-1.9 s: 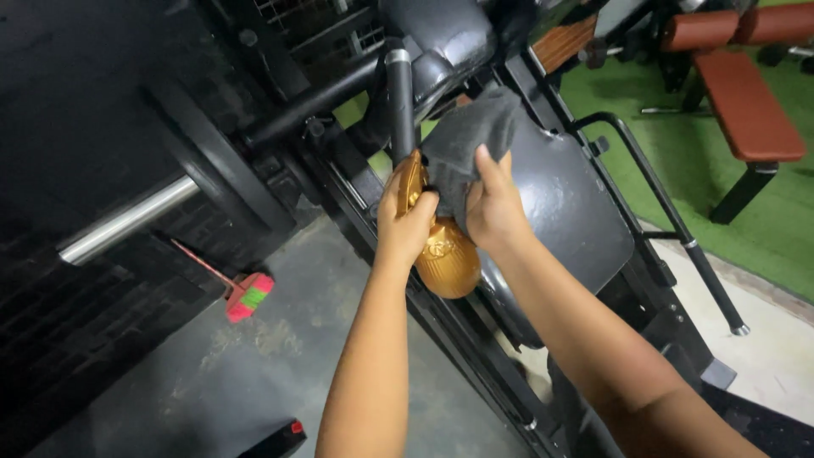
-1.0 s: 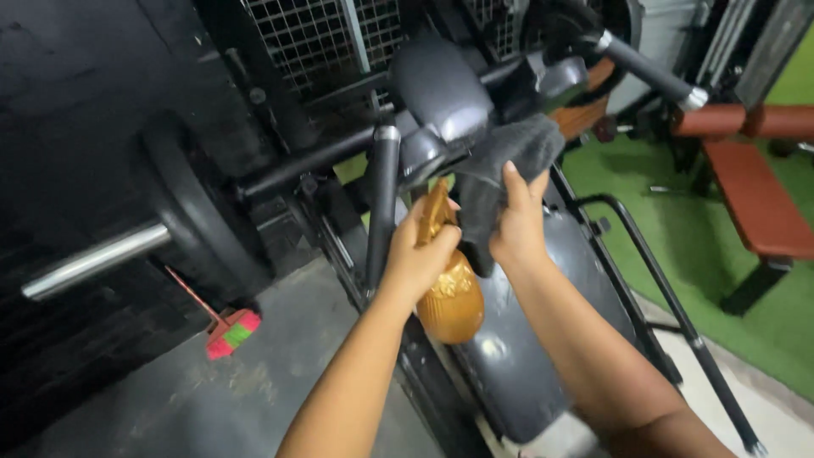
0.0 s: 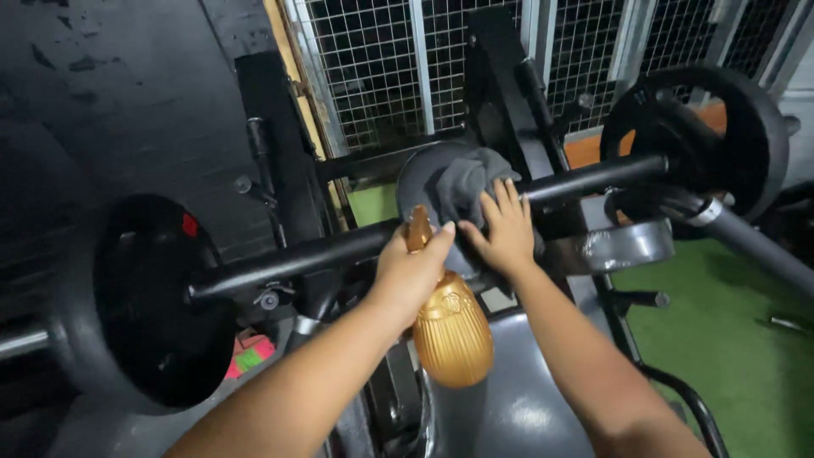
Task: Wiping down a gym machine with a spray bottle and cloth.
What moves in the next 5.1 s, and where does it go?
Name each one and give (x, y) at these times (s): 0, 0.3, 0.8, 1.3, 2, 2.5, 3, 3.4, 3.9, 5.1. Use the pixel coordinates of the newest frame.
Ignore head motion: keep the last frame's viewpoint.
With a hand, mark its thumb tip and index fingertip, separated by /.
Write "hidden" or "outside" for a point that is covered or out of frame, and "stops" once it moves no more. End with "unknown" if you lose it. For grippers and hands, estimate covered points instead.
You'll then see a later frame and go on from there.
gold spray bottle: (446, 312) (440, 270) (445, 279) (396, 254) (382, 277) (384, 283) (382, 289) (385, 288) (394, 283) (394, 295)
dark gray cloth: (473, 188) (510, 201) (532, 212) (465, 180) (461, 208) (436, 223) (410, 220) (377, 185) (451, 176) (473, 181)
left hand: (449, 228)/(439, 237) (437, 198)/(438, 205) (456, 218)/(456, 222) (389, 188)/(386, 190) (354, 205)/(368, 204) (367, 206)/(374, 213) (361, 210)/(372, 226) (358, 209)/(369, 221) (368, 206)/(378, 222) (384, 209)/(396, 222)
right hand: (462, 226)/(481, 193) (507, 225)/(527, 205) (528, 226)/(572, 206) (426, 204)/(428, 172) (438, 204)/(454, 171) (411, 275)/(401, 260) (359, 244)/(354, 222) (372, 183)/(374, 176) (474, 153)/(484, 152) (451, 191)/(482, 160)

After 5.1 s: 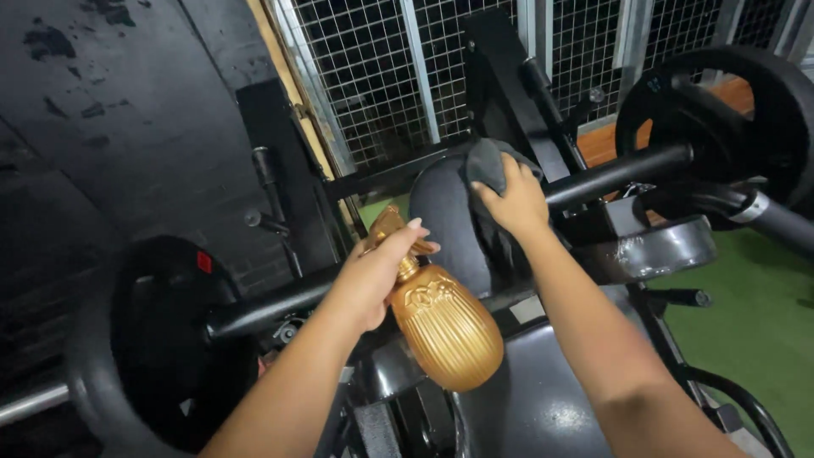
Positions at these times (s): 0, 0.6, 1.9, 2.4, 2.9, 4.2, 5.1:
gold spray bottle: (438, 312) (431, 315) (317, 391) (297, 431) (293, 440) outside outside
dark gray cloth: (496, 178) (477, 249) (381, 272) (387, 289) (359, 293) outside (348, 450)
left hand: (415, 222)/(427, 234) (412, 227)/(423, 239) (284, 305)/(314, 289) (264, 335)/(301, 319) (253, 358)/(283, 338) outside outside
right hand: (474, 192)/(502, 155) (477, 294)/(448, 257) (395, 282)/(374, 251) (402, 305)/(381, 269) (341, 285)/(319, 256) outside (346, 406)/(327, 398)

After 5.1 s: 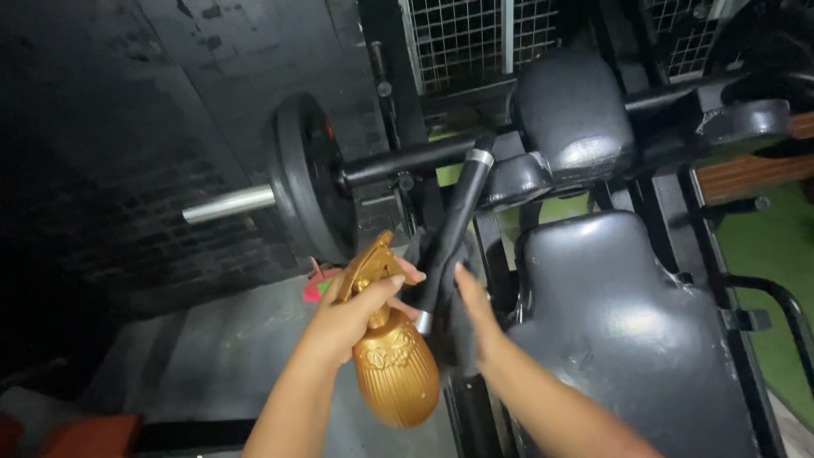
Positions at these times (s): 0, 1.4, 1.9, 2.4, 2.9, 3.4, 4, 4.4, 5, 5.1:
gold spray bottle: (390, 350) (458, 307) (481, 316) (479, 315) (481, 318) (481, 322) (486, 334) (514, 344) (582, 315) (586, 308)
dark gray cloth: (452, 305) (511, 182) (557, 205) (544, 219) (527, 228) (544, 222) (568, 182) (560, 170) (550, 209) (550, 205)
left hand: (394, 281)/(405, 268) (469, 241)/(475, 232) (482, 243)/(491, 238) (482, 245)/(493, 237) (489, 247)/(499, 242) (485, 249)/(499, 242) (497, 260)/(506, 252) (545, 270)/(541, 261) (603, 252)/(597, 247) (604, 246)/(599, 239)
right hand: (458, 267)/(434, 265) (499, 198)/(542, 161) (570, 177)/(592, 173) (554, 205)/(567, 197) (537, 197)/(537, 197) (569, 173)/(583, 166) (565, 169)/(582, 144) (536, 205)/(559, 167) (565, 247)/(573, 235) (566, 251)/(579, 232)

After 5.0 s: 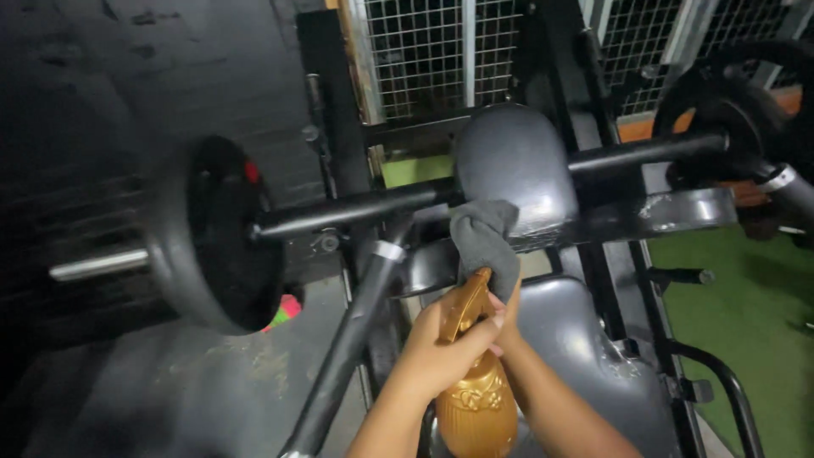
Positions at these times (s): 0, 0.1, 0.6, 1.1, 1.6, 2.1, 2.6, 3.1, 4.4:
gold spray bottle: (474, 388) (481, 379) (487, 355) (496, 357) (563, 341) (619, 308) (545, 306) (550, 308) (545, 300)
dark gray cloth: (485, 242) (486, 237) (509, 167) (517, 236) (631, 288) (702, 216) (716, 189) (638, 222) (666, 222)
left hand: (500, 319)/(497, 310) (502, 311)/(502, 300) (505, 307)/(502, 290) (508, 314)/(503, 292) (595, 290)/(585, 278) (658, 247)/(633, 235) (560, 255)/(550, 245) (563, 254)/(554, 242) (555, 252)/(552, 240)
right hand: (496, 283)/(508, 268) (498, 287)/(513, 266) (482, 170)/(499, 129) (480, 282)/(469, 253) (627, 293)/(653, 284) (670, 243)/(708, 217) (678, 208)/(699, 185) (556, 202)/(560, 197) (595, 193)/(601, 175)

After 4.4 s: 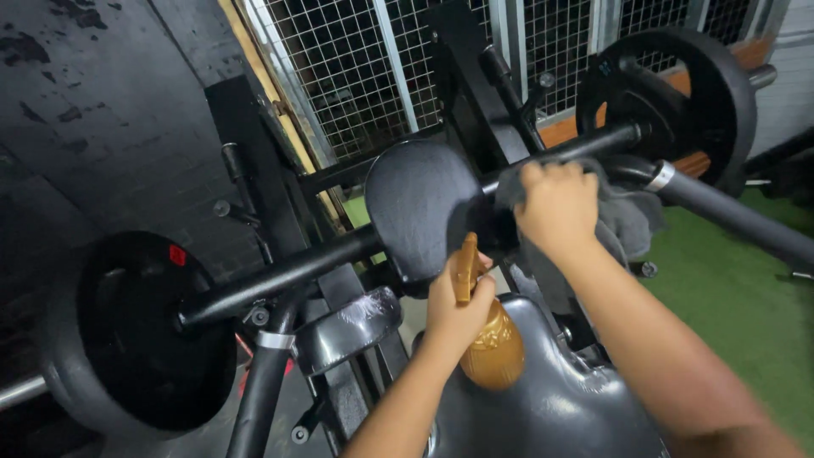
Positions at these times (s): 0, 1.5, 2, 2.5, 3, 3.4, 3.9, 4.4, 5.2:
gold spray bottle: (487, 328) (455, 305) (456, 304) (458, 313) (449, 313) (476, 315) (538, 324) (585, 332) (637, 352)
dark gray cloth: (591, 223) (532, 183) (536, 177) (529, 187) (544, 134) (617, 216) (648, 199) (699, 209) (812, 237)
left hand: (488, 276)/(484, 263) (444, 261)/(443, 251) (442, 258)/(443, 249) (445, 263)/(445, 253) (436, 264)/(430, 253) (468, 269)/(464, 256) (533, 272)/(532, 259) (586, 279)/(582, 265) (651, 300)/(644, 278)
right hand: (519, 205)/(522, 186) (495, 173)/(505, 167) (488, 168)/(494, 163) (490, 160)/(505, 152) (546, 143)/(542, 79) (567, 183)/(593, 165) (640, 196)/(688, 158) (718, 231)/(739, 195) outside

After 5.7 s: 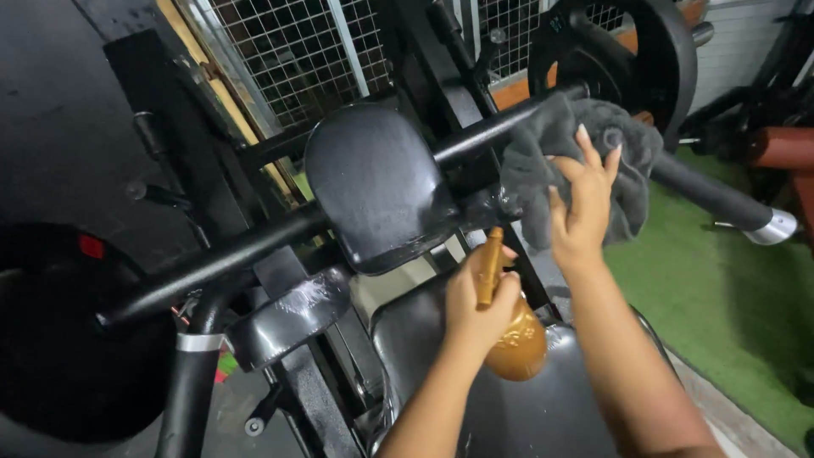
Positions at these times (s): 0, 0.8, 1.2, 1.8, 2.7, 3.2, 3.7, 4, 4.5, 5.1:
gold spray bottle: (510, 326) (440, 317) (442, 327) (430, 333) (363, 446) (374, 448) outside (376, 457) stops
dark gray cloth: (572, 165) (528, 200) (551, 200) (482, 228) (418, 358) (428, 343) (427, 347) (419, 344) stops
left hand: (513, 275)/(508, 256) (436, 278)/(434, 260) (435, 284)/(433, 268) (420, 294)/(417, 279) (359, 416)/(350, 393) (371, 407)/(367, 388) (377, 407)/(379, 385) (371, 405)/(371, 380) (364, 402)/(369, 382) (362, 404)/(365, 377)
right hand: (549, 195)/(546, 170) (468, 229)/(463, 214) (570, 159)/(578, 155) (508, 190)/(519, 176) (381, 391)/(399, 355) (398, 353)/(420, 328) (397, 357)/(417, 331) (392, 355)/(411, 327) stops

